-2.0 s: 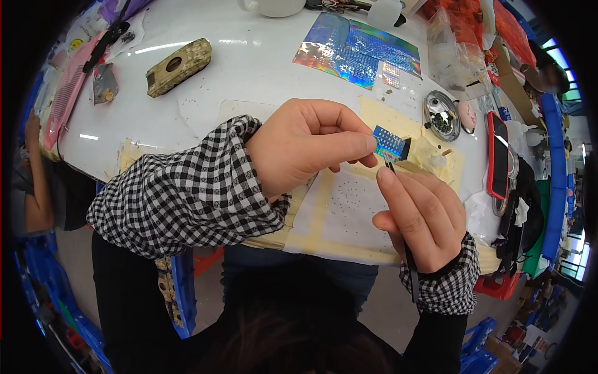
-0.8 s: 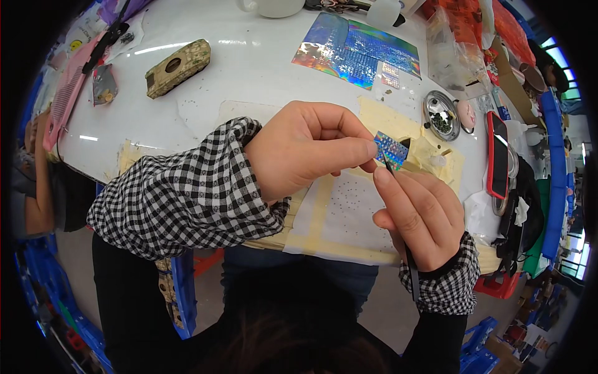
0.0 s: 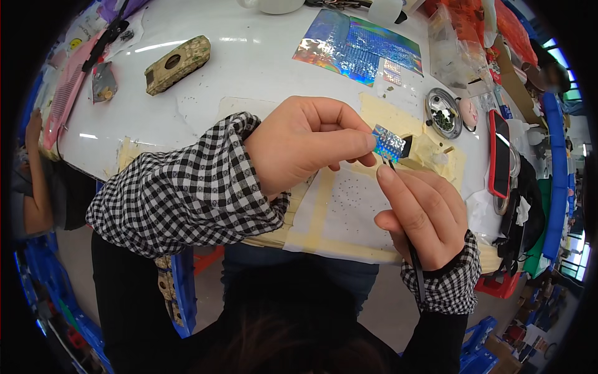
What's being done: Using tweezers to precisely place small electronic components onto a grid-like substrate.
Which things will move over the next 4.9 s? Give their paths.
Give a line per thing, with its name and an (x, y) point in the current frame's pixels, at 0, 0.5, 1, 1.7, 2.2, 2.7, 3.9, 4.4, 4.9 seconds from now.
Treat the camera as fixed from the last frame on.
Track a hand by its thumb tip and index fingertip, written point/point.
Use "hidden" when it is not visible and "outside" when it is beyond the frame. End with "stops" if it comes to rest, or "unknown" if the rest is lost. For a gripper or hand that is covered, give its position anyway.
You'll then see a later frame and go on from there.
small holographic grid sheet: (388, 143) (388, 143) (391, 147) (365, 85) (379, 86) (384, 94) (384, 140) (387, 125) (380, 119)
black tweezers: (407, 234) (408, 232) (410, 231) (401, 248) (378, 270) (391, 268) (442, 184) (444, 173) (433, 181)
left hand: (373, 141)/(369, 150) (373, 143)/(370, 149) (372, 146)/(370, 151) (352, 86)/(355, 94) (358, 81)/(357, 94) (363, 89)/(360, 100) (372, 132)/(371, 138) (376, 130)/(376, 133) (368, 122)/(370, 122)
right hand: (373, 211)/(385, 170) (372, 206)/(382, 166) (376, 204)/(385, 166) (375, 228)/(379, 194) (365, 252)/(368, 239) (377, 258)/(378, 247) (414, 176)/(405, 142) (422, 163)/(414, 130) (404, 167)/(403, 130)

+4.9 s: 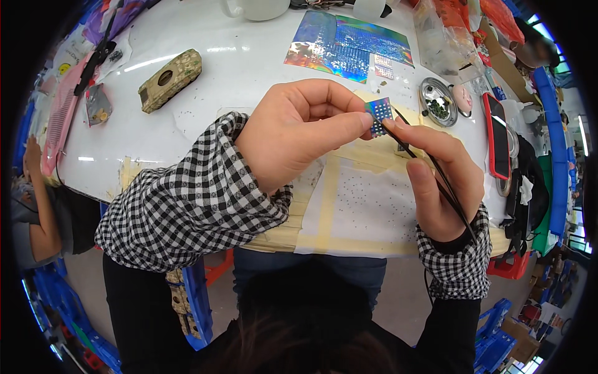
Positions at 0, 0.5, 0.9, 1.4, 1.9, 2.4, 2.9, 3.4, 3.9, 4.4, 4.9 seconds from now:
small holographic grid sheet: (378, 116) (380, 117) (378, 118) (374, 121) (379, 121) (377, 124) (368, 105) (369, 97) (374, 105) (381, 129) (378, 130)
black tweezers: (435, 172) (437, 175) (436, 177) (431, 181) (403, 196) (405, 196) (408, 235) (395, 248) (427, 245) (428, 181) (418, 186)
left hand: (367, 121)/(368, 120) (365, 123)/(364, 120) (362, 125)/(361, 122) (362, 127)/(362, 127) (360, 114)/(362, 124) (365, 119)/(364, 127) (353, 101)/(356, 108) (356, 95)/(360, 100) (362, 104)/(364, 110) (367, 133)/(367, 132) (362, 135)/(362, 134)
right hand: (406, 161)/(402, 125) (406, 161)/(403, 128) (403, 162)/(401, 129) (404, 161)/(397, 133) (369, 184)/(372, 142) (375, 178)/(374, 141) (384, 227)/(383, 196) (379, 235)/(380, 217) (406, 239)/(412, 228) (392, 169)/(396, 150) (386, 176)/(392, 159)

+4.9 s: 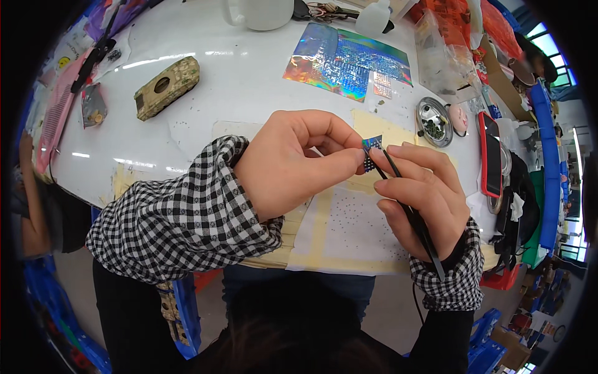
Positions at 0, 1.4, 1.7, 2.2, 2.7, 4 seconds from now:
black tweezers: (409, 209) (399, 215) (399, 219) (401, 217) stops
left hand: (356, 158)/(357, 156) (353, 142)/(357, 158) stops

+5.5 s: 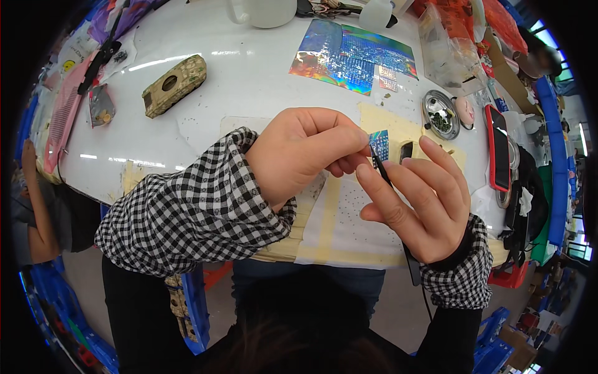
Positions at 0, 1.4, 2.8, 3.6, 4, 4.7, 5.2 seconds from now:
small holographic grid sheet: (378, 148) (383, 143) (383, 147) (378, 153) (373, 138) (373, 126) (381, 144)
black tweezers: (399, 210) hidden hidden (420, 222) (408, 231) (391, 265) (439, 265)
left hand: (360, 132)/(362, 152) (362, 152)/(363, 149) (363, 157)/(360, 151) (362, 158)/(358, 155) (357, 141)/(355, 141) (362, 127)/(362, 128) (371, 145)/(372, 147)

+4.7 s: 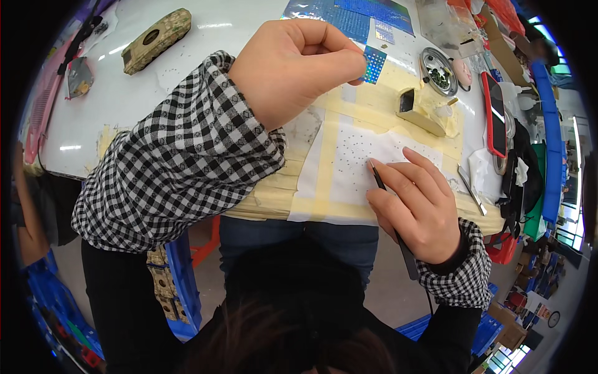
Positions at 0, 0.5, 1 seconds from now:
small holographic grid sheet: (373, 65) (383, 83) (374, 86)
black tweezers: (394, 223) (459, 212) (434, 151)
left hand: (362, 64)/(361, 68) (373, 81)/(372, 87) (362, 90)/(363, 91)
right hand: (385, 206)/(384, 193) (433, 198)/(430, 165) (402, 136)/(398, 108)

